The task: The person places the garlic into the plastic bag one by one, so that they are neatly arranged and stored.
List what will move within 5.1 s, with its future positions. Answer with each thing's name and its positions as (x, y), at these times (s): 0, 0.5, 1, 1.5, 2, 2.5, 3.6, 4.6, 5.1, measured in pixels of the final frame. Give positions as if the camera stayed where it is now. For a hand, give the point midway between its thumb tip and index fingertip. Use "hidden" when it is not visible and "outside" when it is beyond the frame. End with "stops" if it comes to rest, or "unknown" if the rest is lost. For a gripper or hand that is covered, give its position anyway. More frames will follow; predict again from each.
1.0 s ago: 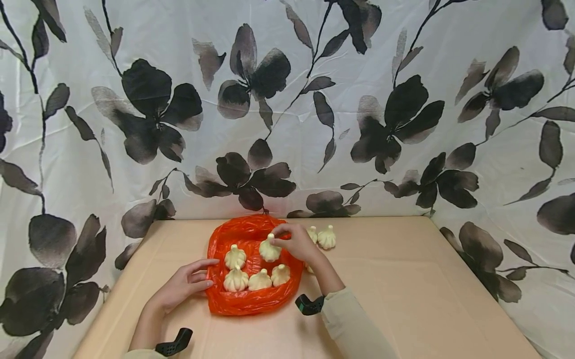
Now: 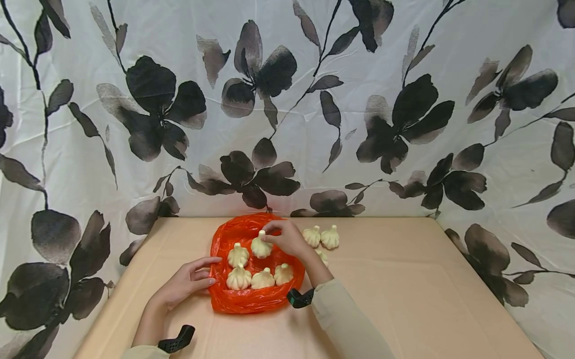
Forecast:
right hand: (259, 237) (256, 234) (254, 233) (254, 233) (256, 228) (260, 231) (275, 243) (297, 248) (310, 249)

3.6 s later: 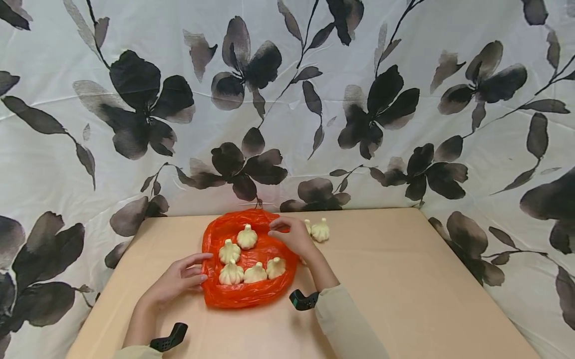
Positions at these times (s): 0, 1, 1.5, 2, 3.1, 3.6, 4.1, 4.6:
right hand: (267, 231) (288, 234) (300, 235) (306, 239) (305, 247) (306, 246) (308, 245) (309, 239)

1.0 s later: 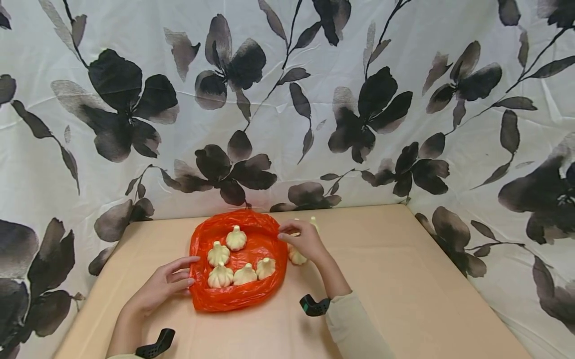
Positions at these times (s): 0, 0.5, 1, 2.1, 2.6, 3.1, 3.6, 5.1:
white garlic bulb: (297, 255) (297, 255) (297, 255) (297, 252) (297, 252) (298, 251) (299, 245) (271, 238)
right hand: (276, 234) (289, 234) (295, 238) (294, 246) (295, 245) (297, 243) (298, 238) (269, 230)

